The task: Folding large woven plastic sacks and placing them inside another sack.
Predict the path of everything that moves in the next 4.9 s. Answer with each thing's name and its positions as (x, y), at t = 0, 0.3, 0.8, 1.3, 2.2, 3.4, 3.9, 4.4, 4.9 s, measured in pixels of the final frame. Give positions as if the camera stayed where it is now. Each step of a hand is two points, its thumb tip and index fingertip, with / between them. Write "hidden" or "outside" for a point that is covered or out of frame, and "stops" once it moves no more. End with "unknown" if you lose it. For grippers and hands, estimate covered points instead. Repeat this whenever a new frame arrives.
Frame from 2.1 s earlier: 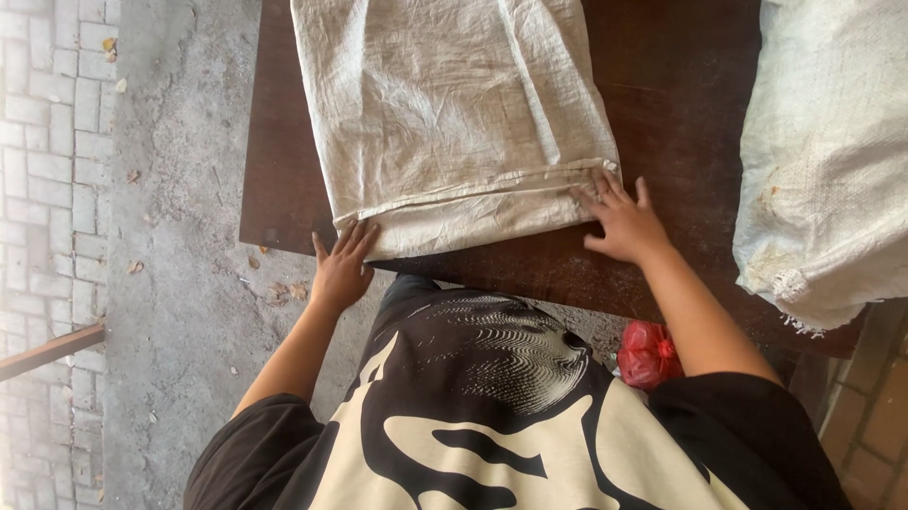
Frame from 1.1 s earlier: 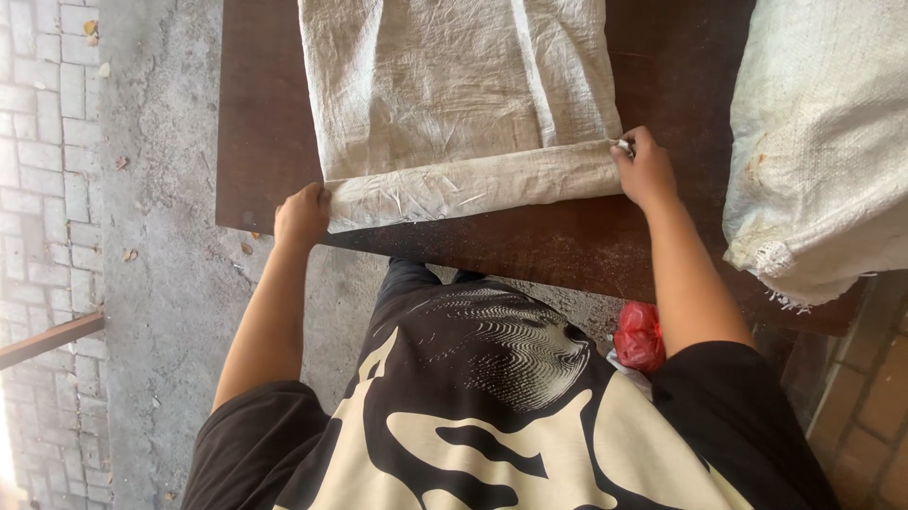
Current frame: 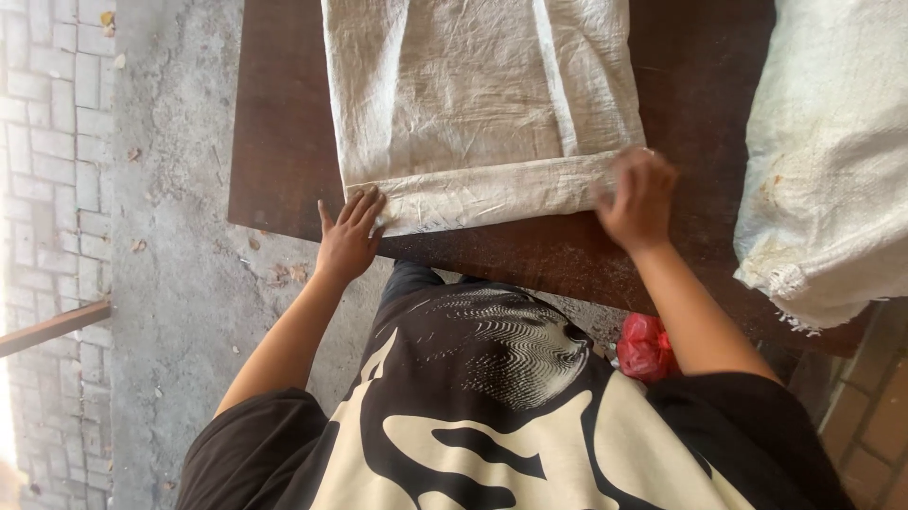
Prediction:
empty white woven plastic sack with frayed edge: (485, 96) (487, 99) (489, 114) (494, 126) (482, 99) (527, 116) (529, 131) (526, 132) (527, 104)
left hand: (384, 226)/(383, 194) (388, 232)/(387, 194) (352, 246)/(361, 227) (350, 248)/(353, 238) (341, 203)/(343, 184) (371, 246)/(383, 212) (365, 241)/(383, 218) (359, 237)/(376, 221) (363, 169)/(356, 174)
right hand: (592, 185)/(616, 161) (636, 206)/(647, 152) (658, 228)/(645, 203) (611, 284)/(618, 228) (620, 179)/(640, 165) (616, 293)/(632, 245) (625, 296)/(634, 253) (636, 293)/(631, 255) (644, 218)/(657, 210)

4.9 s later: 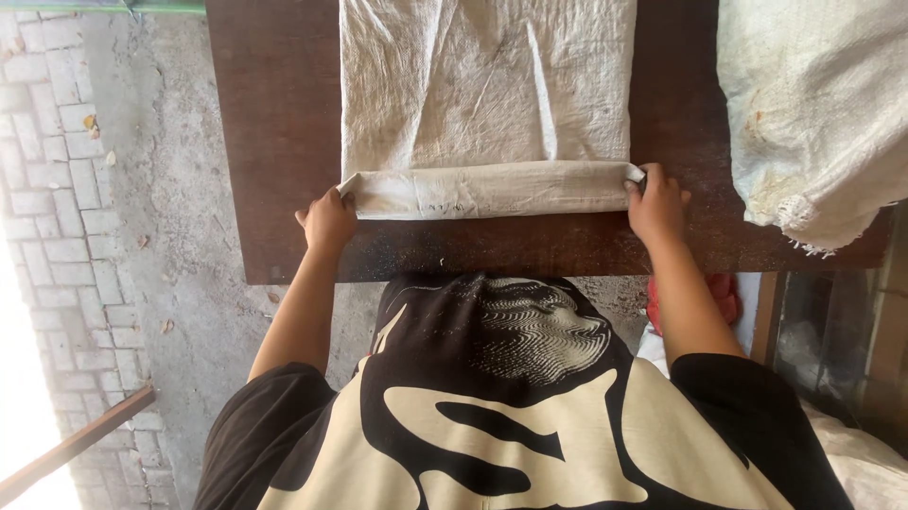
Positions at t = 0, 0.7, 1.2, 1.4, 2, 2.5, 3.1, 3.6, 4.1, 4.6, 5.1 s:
empty white woven plastic sack with frayed edge: (487, 99) (486, 90) (477, 91) (471, 87) (480, 90) (468, 90) (468, 115) (465, 90) (460, 90) (465, 93) (466, 94)
left hand: (347, 195)/(342, 201) (466, 215)/(485, 167) (439, 197)/(473, 165) (439, 200)/(442, 149) (350, 202)/(355, 167) (357, 215)/(350, 169) (333, 236)/(347, 211) (337, 158)/(334, 158) (378, 168)/(375, 119) (439, 195)/(471, 164) (460, 199)/(471, 162)
right hand: (629, 182)/(640, 171) (626, 175)/(641, 164) (518, 219)/(511, 162) (536, 212)/(515, 165) (580, 206)/(572, 164) (581, 209)/(576, 169) (598, 237)/(582, 207) (594, 152)/(608, 144) (593, 148)/(610, 135) (512, 180)/(513, 144) (511, 209)/(516, 154)

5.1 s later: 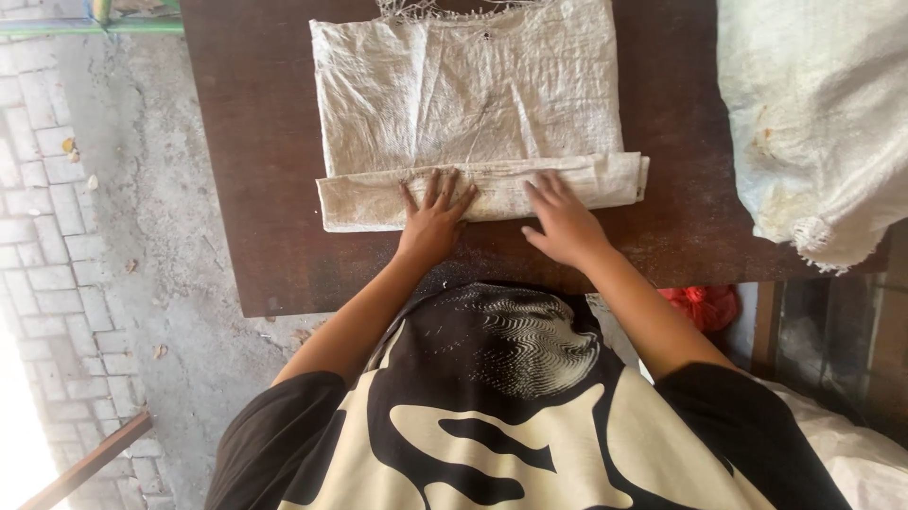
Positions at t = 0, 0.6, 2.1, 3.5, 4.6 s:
empty white woven plastic sack with frayed edge: (470, 119) (464, 123) (465, 132) (471, 139) (468, 151)
left hand: (466, 223)/(476, 186) (395, 247)/(386, 197) (380, 184)/(389, 140) (350, 215)/(359, 180) (343, 171)/(337, 163)
right hand: (519, 234)/(522, 178) (580, 233)/(570, 174) (586, 151)/(602, 142) (590, 200)/(579, 159) (584, 140)/(602, 123)

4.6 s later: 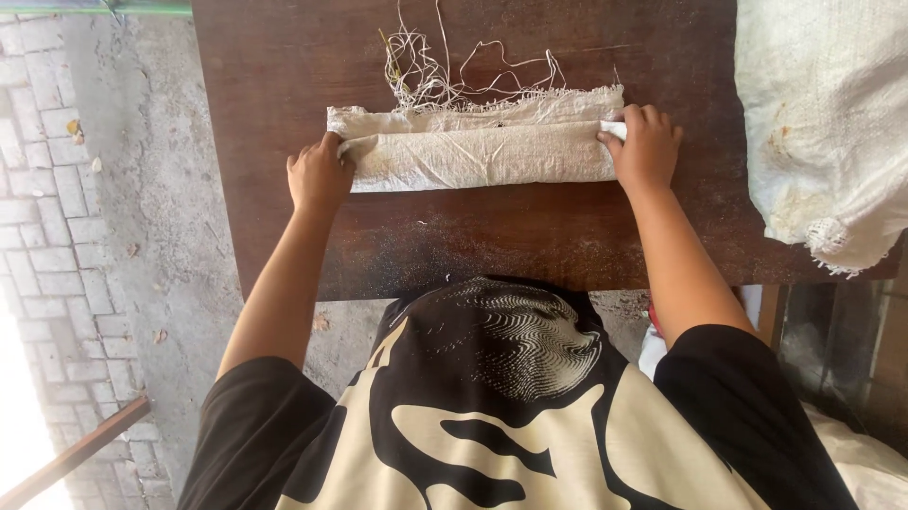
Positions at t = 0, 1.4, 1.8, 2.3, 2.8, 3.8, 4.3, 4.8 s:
empty white woven plastic sack with frayed edge: (478, 144) (481, 152) (480, 155) (483, 211) (480, 163) (484, 170) (482, 152) (492, 148)
left hand: (349, 161)/(343, 153) (412, 202)/(420, 151) (361, 195)/(367, 168) (359, 236)/(367, 228) (356, 161)/(354, 139) (463, 203)/(503, 174) (458, 182)/(482, 170) (486, 168)/(480, 141)
right hand: (597, 138)/(617, 121) (543, 196)/(532, 143) (591, 177)/(586, 151) (603, 230)/(597, 225) (590, 137)/(604, 126) (506, 183)/(503, 140) (515, 190)/(514, 157) (516, 172)/(521, 147)

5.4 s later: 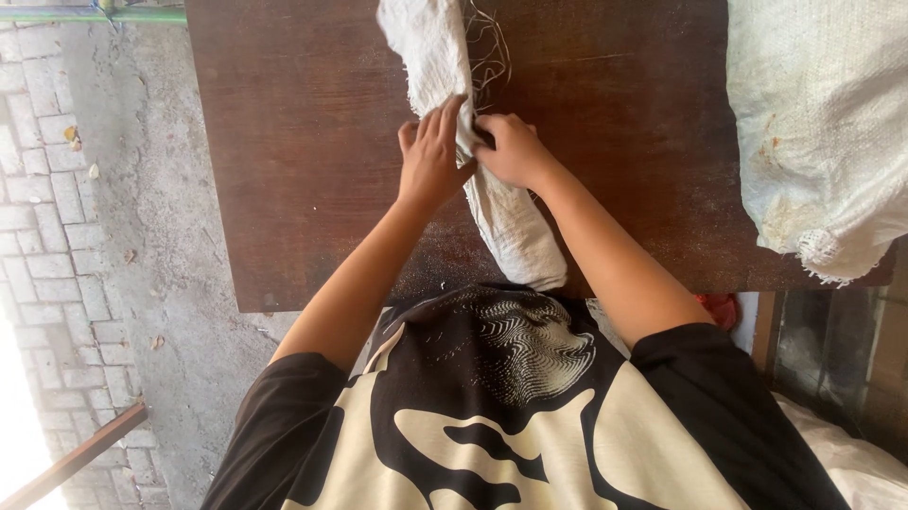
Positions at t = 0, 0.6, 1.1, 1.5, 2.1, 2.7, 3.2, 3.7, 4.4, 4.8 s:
empty white woven plastic sack with frayed edge: (468, 144) (465, 123) (417, 83) (432, 108) (413, 135) (480, 96) (468, 112) (458, 141) (489, 177) (494, 133)
left hand: (477, 163)/(457, 95) (444, 141)/(438, 123) (387, 120)/(409, 110) (421, 153)/(442, 142) (437, 160)/(457, 150) (459, 156)/(450, 182) (452, 155)/(435, 164) (436, 159)/(435, 163) (472, 190)/(458, 159) (465, 172)/(501, 155)
right hand: (472, 146)/(474, 126) (499, 167)/(495, 104) (568, 153)/(572, 99) (426, 208)/(455, 122) (456, 168)/(464, 147) (479, 153)/(479, 148) (477, 178)/(487, 159) (508, 178)/(528, 142) (503, 177)/(546, 121) (534, 164)/(531, 143)

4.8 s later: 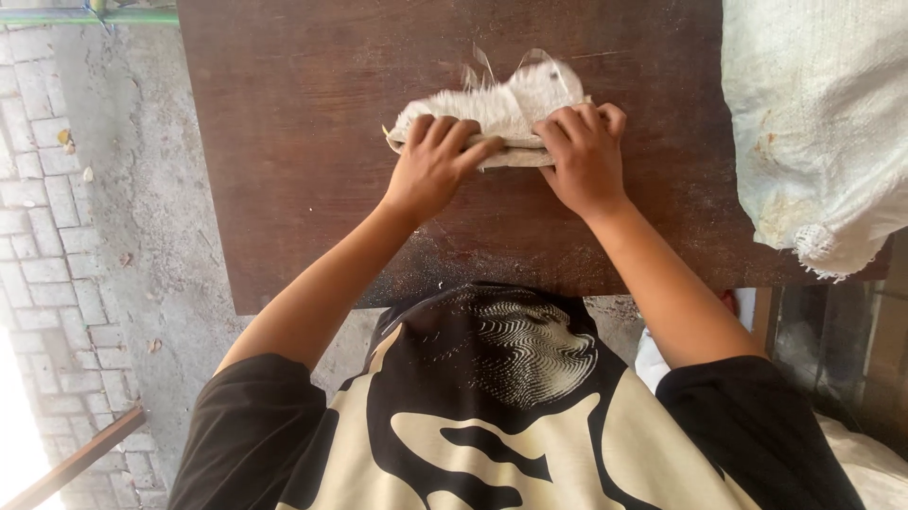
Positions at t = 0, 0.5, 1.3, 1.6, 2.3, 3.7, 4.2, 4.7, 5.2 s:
empty white woven plastic sack with frayed edge: (494, 120) (484, 170) (483, 202) (482, 206) (480, 219) (496, 165) (504, 171) (506, 156) (507, 141)
left hand: (465, 160)/(501, 141) (430, 204)/(439, 181) (426, 226)/(449, 180) (432, 232)/(452, 175) (445, 246)/(447, 197) (465, 252)/(475, 214) (484, 211)/(479, 185) (496, 190)/(483, 177) (494, 158)/(476, 159)
right hand: (534, 152)/(531, 130) (545, 214)/(526, 183) (524, 247)/(512, 183) (525, 246)/(521, 191) (508, 241)/(518, 198) (534, 204)/(500, 150) (514, 232)/(514, 197) (521, 170)/(519, 170) (507, 173)/(544, 101)

